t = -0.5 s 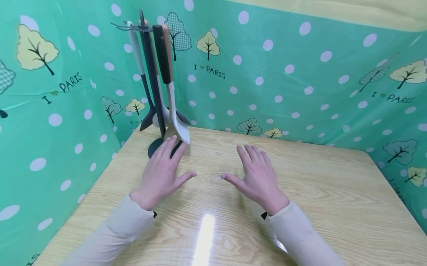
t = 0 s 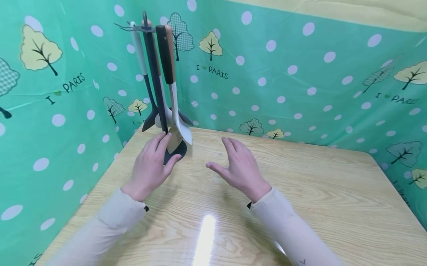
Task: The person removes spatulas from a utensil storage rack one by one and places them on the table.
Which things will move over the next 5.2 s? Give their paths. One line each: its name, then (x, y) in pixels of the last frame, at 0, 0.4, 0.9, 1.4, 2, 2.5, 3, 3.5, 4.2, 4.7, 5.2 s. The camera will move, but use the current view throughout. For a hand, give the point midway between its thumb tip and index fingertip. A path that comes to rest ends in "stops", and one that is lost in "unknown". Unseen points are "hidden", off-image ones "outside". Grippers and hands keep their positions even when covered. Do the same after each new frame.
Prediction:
black utensil rack: (159, 96) (159, 96) (158, 96) (158, 95) (159, 95) (159, 95) (160, 96) (162, 97) (168, 100) (172, 102) (177, 103)
metal spatula with black handle: (171, 95) (171, 95) (171, 95) (171, 94) (170, 94) (171, 94) (172, 95) (175, 97) (182, 100) (187, 102) (193, 105)
white spatula with wooden handle: (175, 90) (175, 90) (175, 90) (175, 90) (175, 90) (175, 90) (176, 90) (179, 92) (185, 94) (190, 97) (191, 99)
left hand: (171, 146) (161, 137) (158, 124) (159, 120) (160, 122) (161, 123) (162, 124) (164, 125) (169, 129) (173, 131) (177, 133)
right hand: (213, 150) (197, 143) (180, 129) (170, 114) (165, 112) (167, 113) (169, 115) (171, 117) (178, 121) (183, 123) (187, 125)

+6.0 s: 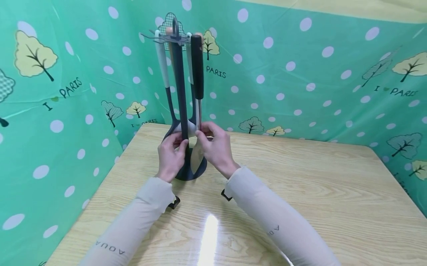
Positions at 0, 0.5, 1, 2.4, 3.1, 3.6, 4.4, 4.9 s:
black utensil rack: (183, 107) (185, 108) (187, 108) (196, 109) (201, 111) (205, 112) stops
metal spatula with black handle: (199, 108) (202, 109) (206, 110) (217, 112) (222, 114) (227, 115) stops
white spatula with wooden handle: (197, 102) (200, 103) (203, 103) (213, 105) (218, 105) (222, 106) stops
left hand: (183, 137) (185, 138) (188, 139) (197, 141) (200, 141) (203, 142) stops
right hand: (194, 129) (197, 130) (200, 132) (211, 134) (215, 135) (220, 136) stops

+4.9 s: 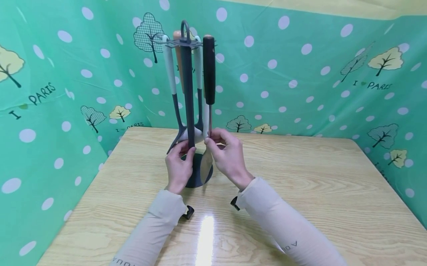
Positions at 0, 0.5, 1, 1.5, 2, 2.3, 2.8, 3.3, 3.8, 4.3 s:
metal spatula with black handle: (210, 115) (214, 114) (225, 119) (246, 125) (271, 128) (283, 132) (309, 136) (328, 140) (340, 147) (345, 154)
right hand: (204, 137) (204, 140) (214, 146) (236, 151) (262, 152) (275, 154) (302, 158) (322, 160) (336, 164) (342, 169)

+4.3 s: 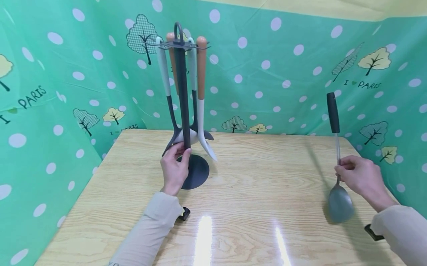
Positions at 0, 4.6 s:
metal spatula with black handle: (338, 151) (346, 181)
right hand: (336, 167) (348, 170)

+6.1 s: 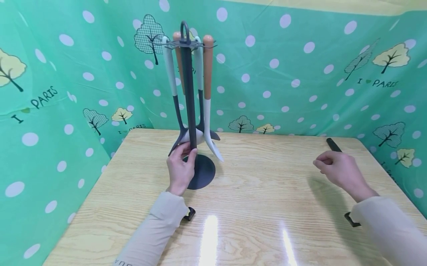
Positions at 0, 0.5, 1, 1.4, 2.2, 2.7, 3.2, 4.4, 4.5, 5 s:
right hand: (315, 162) (304, 161) (291, 161) (281, 159) (265, 159) (255, 157) (245, 156) (224, 148) (223, 146) (211, 135)

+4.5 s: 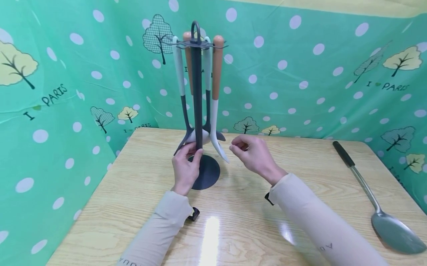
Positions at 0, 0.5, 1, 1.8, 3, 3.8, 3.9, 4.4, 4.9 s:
white spatula with wooden handle: (215, 102) (215, 102) (215, 102) (215, 103) (220, 112) (222, 115) (221, 115) (222, 115) (227, 114)
right hand: (229, 147) (217, 136) (210, 120) (209, 125) (216, 136) (217, 139) (217, 139) (217, 138) (221, 137)

